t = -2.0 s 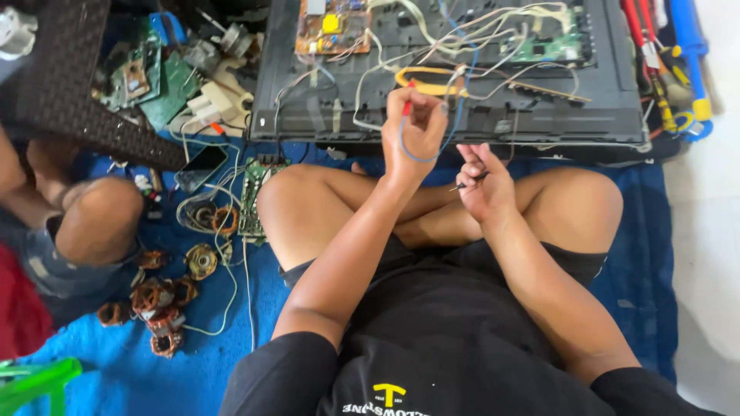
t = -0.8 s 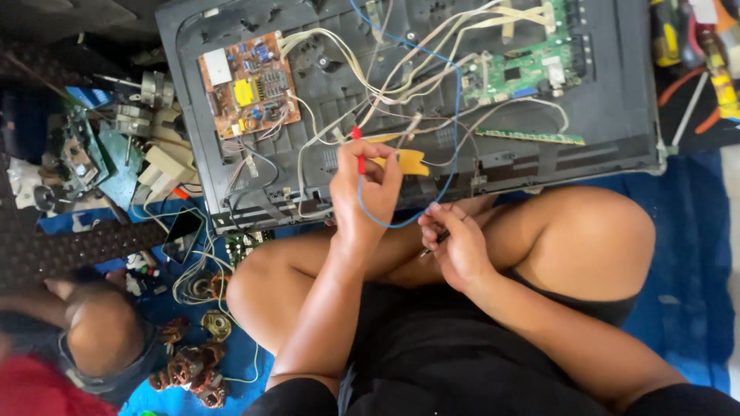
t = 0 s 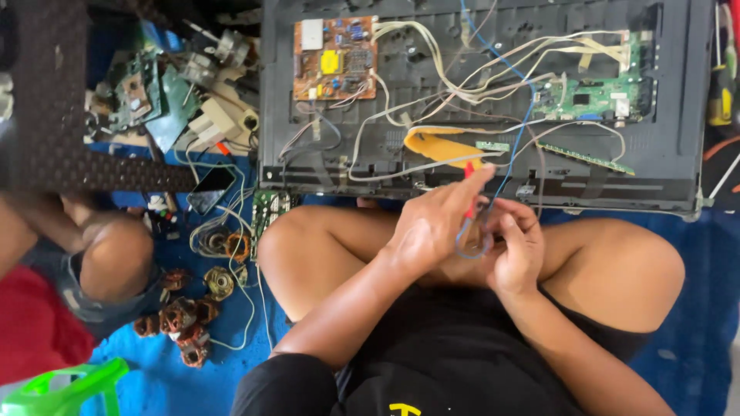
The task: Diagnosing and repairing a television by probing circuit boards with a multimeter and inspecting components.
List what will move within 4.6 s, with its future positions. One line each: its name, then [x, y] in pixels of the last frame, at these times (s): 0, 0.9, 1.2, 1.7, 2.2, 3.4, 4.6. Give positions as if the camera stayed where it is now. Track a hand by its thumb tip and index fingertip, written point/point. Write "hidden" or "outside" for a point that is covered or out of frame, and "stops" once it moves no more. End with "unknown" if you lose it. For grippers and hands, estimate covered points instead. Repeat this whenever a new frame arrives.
red multimeter probe: [471, 194] [437, 232] [432, 243] [432, 220] [445, 223] stops
black multimeter probe: [488, 240] [451, 243] [445, 251] [442, 235] [456, 236] [463, 232] [461, 239]
left hand: [476, 203]/[490, 169] [447, 250]/[459, 224] [458, 265]/[456, 239] [448, 236]/[451, 232] [458, 237]/[462, 234] [466, 237]/[468, 233] [465, 241]/[465, 234]
right hand: [507, 215]/[499, 202] [477, 247]/[462, 230] [466, 250]/[454, 224] [628, 201]/[631, 191] [647, 176]/[646, 182] [638, 183]/[631, 175] [631, 178]/[629, 174]

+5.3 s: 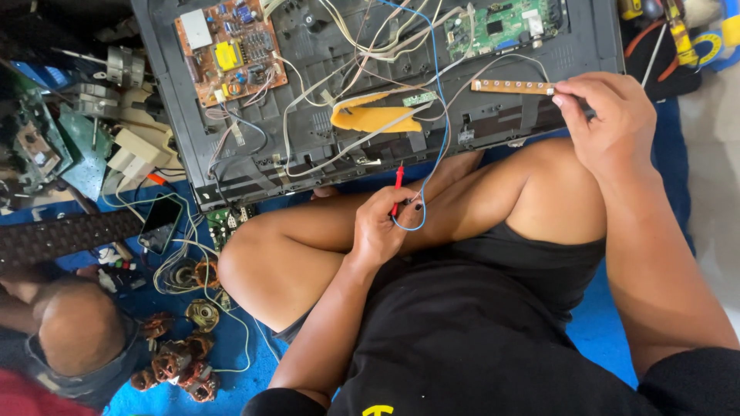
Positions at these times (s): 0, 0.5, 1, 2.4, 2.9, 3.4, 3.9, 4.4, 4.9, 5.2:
red multimeter probe: [397, 190] [391, 191] [390, 199] [399, 199] [457, 227] [454, 211] stops
black multimeter probe: [414, 203] [403, 206] [401, 211] [411, 220] [466, 247] [462, 235] [456, 238] [460, 231] stops
long narrow button circuit board: [513, 87] [521, 77] hidden [511, 87] [521, 88] [531, 88] [512, 92] [510, 90] stops
left hand: [418, 205]/[417, 198] [412, 210]/[411, 199] [408, 217]/[411, 205] [411, 225]/[418, 215] [455, 255]/[470, 247] [451, 245]/[468, 230] [446, 243]/[461, 230] [449, 237]/[463, 227] stops

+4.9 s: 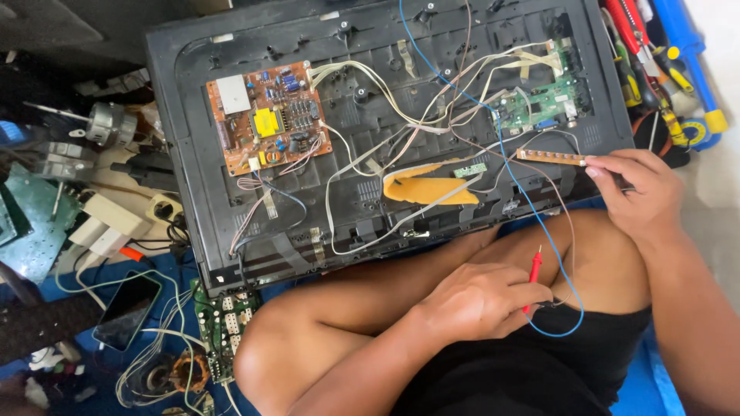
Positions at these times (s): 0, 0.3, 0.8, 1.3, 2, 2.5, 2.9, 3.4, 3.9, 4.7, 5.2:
red multimeter probe: [533, 277] [533, 280] [537, 276] [540, 280] [478, 217] [441, 193] [449, 199] [438, 195] [440, 200] [448, 211] [450, 209]
black multimeter probe: [543, 304] [544, 305] hidden hidden hidden hidden hidden hidden [443, 254] stops
small sensor circuit board on a grey cable: [469, 170] [469, 170] [469, 170] [469, 170] [469, 170] [463, 163] [476, 151] [472, 194] [472, 156] stops
left hand: [535, 311]/[547, 297] [535, 312]/[546, 297] [540, 310]/[551, 301] [545, 313]/[555, 303] [470, 241]/[494, 245] [442, 220]/[453, 223] [465, 220]/[467, 227] [448, 222]/[463, 206] [454, 215]/[460, 206] [458, 223]/[470, 210] [460, 225]/[468, 209]

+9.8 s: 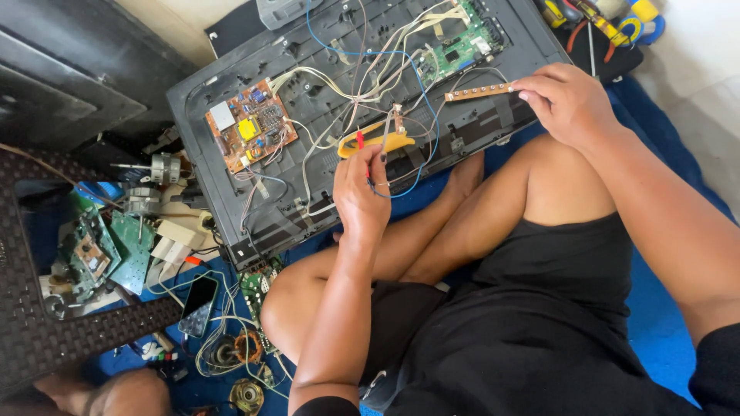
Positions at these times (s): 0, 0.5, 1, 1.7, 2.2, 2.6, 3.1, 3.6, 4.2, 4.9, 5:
red multimeter probe: [362, 150] [362, 150] [358, 152] [359, 150] [360, 151] [354, 146] [417, 217] [405, 232] [454, 188] [436, 208] [434, 207]
black multimeter probe: [372, 185] [372, 184] [367, 188] [367, 186] [368, 187] [385, 202] [409, 223] [433, 244] [442, 201] [427, 215] [425, 215]
small sensor circuit board on a grey cable: [399, 118] [399, 118] [394, 114] [397, 114] [397, 115] [413, 125] [438, 157] stops
left hand: [377, 156]/[380, 149] [375, 156]/[380, 148] [374, 158]/[376, 149] [373, 157]/[376, 148] [374, 157]/[378, 148] [375, 162]/[373, 148] [441, 240]/[435, 227] [428, 274]/[407, 219] [198, 233]/[205, 225] [221, 229]/[220, 228] [218, 232]/[219, 232]
right hand: [527, 89]/[514, 86] [526, 88]/[515, 86] [527, 86]/[517, 78] [529, 88]/[527, 77] [528, 88]/[526, 80] [539, 81]/[537, 74] [453, 287]/[448, 218] [448, 235]/[441, 231] [481, 175]/[466, 183] [463, 208]/[454, 201] [460, 207]/[452, 200]

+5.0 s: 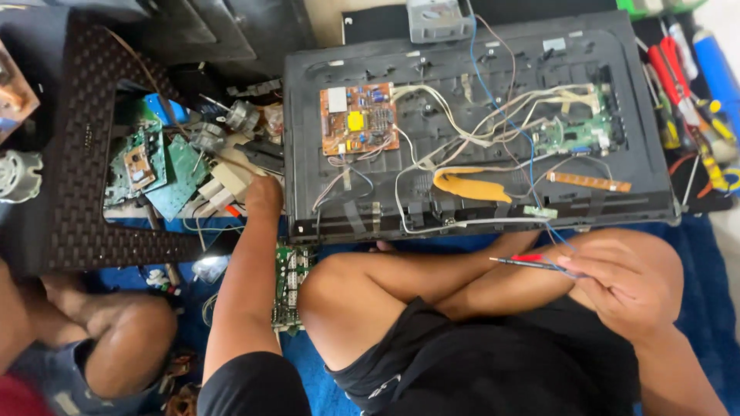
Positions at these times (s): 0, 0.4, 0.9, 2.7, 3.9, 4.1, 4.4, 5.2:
red multimeter probe: [532, 258] [537, 252] [533, 250] [727, 393] stops
small sensor circuit board on a grey cable: [540, 211] [540, 211] [540, 211] [540, 211] [553, 275] [546, 252] [549, 268] [545, 259]
grey analog multimeter: [439, 18] [439, 18] [439, 18] outside hidden hidden [685, 327] [682, 300]
left hand: [270, 188]/[268, 187] [265, 191]/[261, 186] [285, 275]/[273, 273] outside/[737, 82] [544, 272]/[554, 270] [531, 265]/[545, 257] [538, 275]/[554, 268] [474, 260]/[482, 252]
right hand: [571, 271]/[566, 261] [575, 263]/[575, 256] [554, 266]/[544, 256] outside unknown

